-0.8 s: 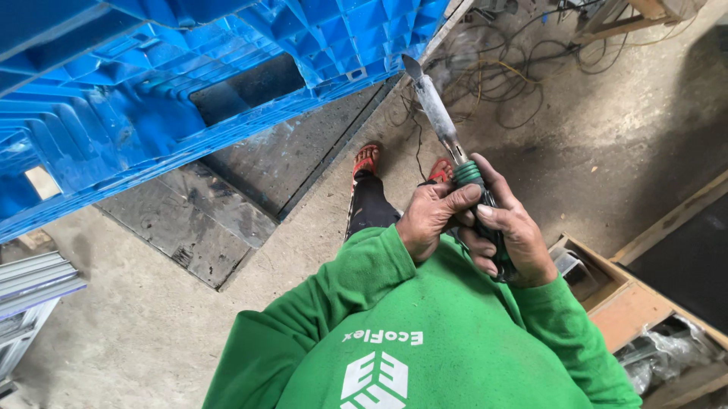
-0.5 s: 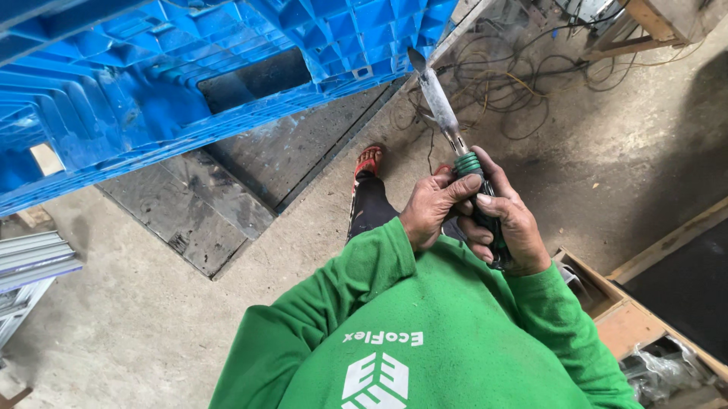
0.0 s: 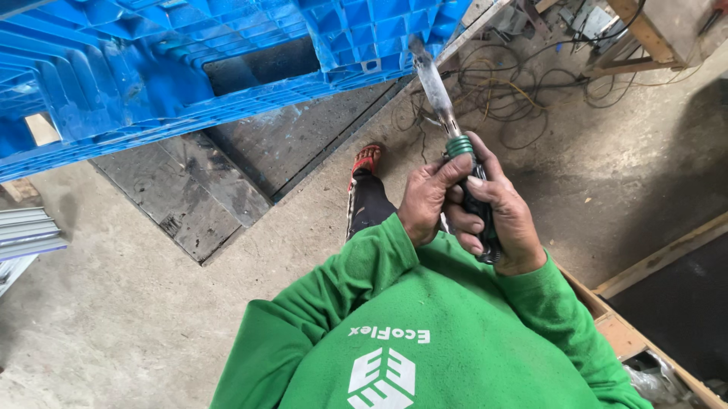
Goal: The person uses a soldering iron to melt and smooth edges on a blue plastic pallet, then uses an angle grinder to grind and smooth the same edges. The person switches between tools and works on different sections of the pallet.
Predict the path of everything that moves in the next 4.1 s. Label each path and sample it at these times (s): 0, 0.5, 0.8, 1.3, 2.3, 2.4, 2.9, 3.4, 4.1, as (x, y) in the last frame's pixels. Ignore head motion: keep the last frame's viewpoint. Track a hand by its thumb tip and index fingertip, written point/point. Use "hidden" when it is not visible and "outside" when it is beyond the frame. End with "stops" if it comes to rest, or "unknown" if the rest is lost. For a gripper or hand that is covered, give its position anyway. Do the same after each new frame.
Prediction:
green-handled soldering iron: (458, 147) (459, 143) (460, 142) (489, 176) outside outside outside outside hidden
left hand: (461, 162)/(470, 171) (462, 153)/(468, 174) (466, 150)/(469, 172) (496, 185)/(497, 204) (644, 19)/outside outside outside outside outside
right hand: (476, 183)/(470, 134) (473, 177)/(471, 135) (477, 175)/(473, 134) (503, 202)/(501, 163) outside outside outside outside outside

